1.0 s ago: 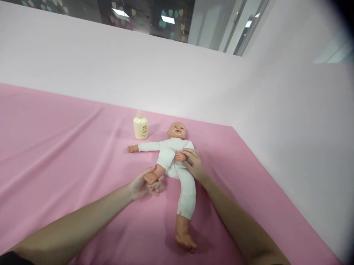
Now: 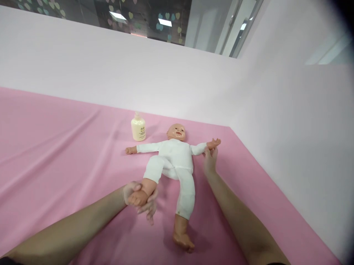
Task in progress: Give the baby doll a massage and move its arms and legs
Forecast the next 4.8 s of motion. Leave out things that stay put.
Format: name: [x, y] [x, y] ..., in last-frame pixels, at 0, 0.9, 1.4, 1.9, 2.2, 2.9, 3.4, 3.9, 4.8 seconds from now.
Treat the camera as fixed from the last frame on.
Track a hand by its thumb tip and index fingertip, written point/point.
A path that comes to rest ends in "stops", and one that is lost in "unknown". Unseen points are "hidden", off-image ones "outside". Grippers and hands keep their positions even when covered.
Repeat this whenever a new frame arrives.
left hand: [143, 187]/[148, 199] [153, 193]/[161, 203] [154, 217]/[162, 216] [154, 177]/[155, 191] [155, 169]/[157, 184] [151, 211]/[159, 216] [151, 228]/[160, 233] [149, 191]/[153, 209] [155, 171]/[152, 192]
right hand: [206, 147]/[214, 140] [190, 155]/[191, 144] [211, 149]/[212, 146] [204, 147]/[214, 139] [184, 160]/[183, 151] [207, 147]/[213, 141] [210, 148]/[212, 146] [201, 148]/[207, 140] [183, 160]/[181, 151]

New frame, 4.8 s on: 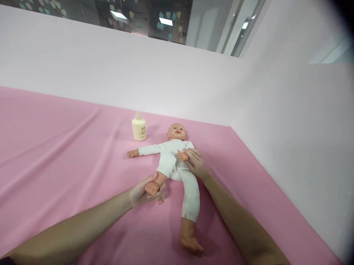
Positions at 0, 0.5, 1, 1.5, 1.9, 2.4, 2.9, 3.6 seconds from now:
right hand: [185, 160]/[183, 151] [184, 161]/[181, 153] [184, 161]/[180, 154] [183, 161]/[180, 154] [184, 161]/[180, 154] [184, 161]/[180, 154] [212, 147]/[215, 142] [201, 149]/[206, 140]

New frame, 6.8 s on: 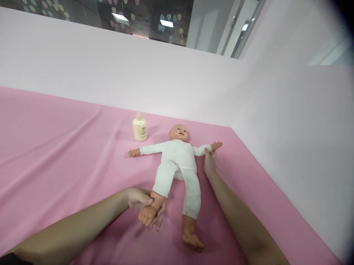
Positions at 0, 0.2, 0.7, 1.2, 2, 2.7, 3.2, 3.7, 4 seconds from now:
left hand: [152, 201]/[159, 216] [154, 175]/[155, 193] [158, 171]/[159, 187] [158, 210]/[165, 216] [152, 174]/[154, 194] [155, 167]/[160, 186] [154, 223]/[163, 223] stops

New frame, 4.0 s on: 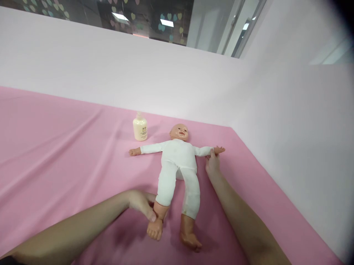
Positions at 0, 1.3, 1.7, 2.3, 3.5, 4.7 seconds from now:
right hand: [212, 148]/[217, 145] [212, 149]/[217, 145] [212, 149]/[217, 145] [194, 154]/[198, 145] [187, 159]/[186, 150] [204, 148]/[211, 140]

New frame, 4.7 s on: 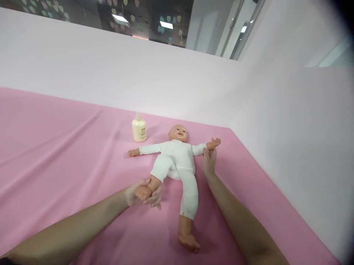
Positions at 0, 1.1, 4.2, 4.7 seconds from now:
left hand: [151, 178]/[152, 195] [151, 211]/[159, 211] [162, 198]/[165, 203] [164, 180]/[167, 185]
right hand: [203, 149]/[210, 141] [199, 150]/[203, 142] [193, 154]/[196, 145] [218, 150]/[219, 149]

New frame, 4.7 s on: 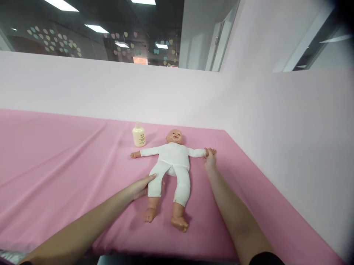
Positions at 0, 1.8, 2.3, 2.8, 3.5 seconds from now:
left hand: [158, 173]/[162, 179] [203, 144]/[203, 149] [203, 144]/[205, 151] [204, 146]/[204, 148] [200, 143]/[204, 149]
right hand: [208, 148]/[210, 148] [204, 146]/[201, 143] [199, 146]/[196, 144] stops

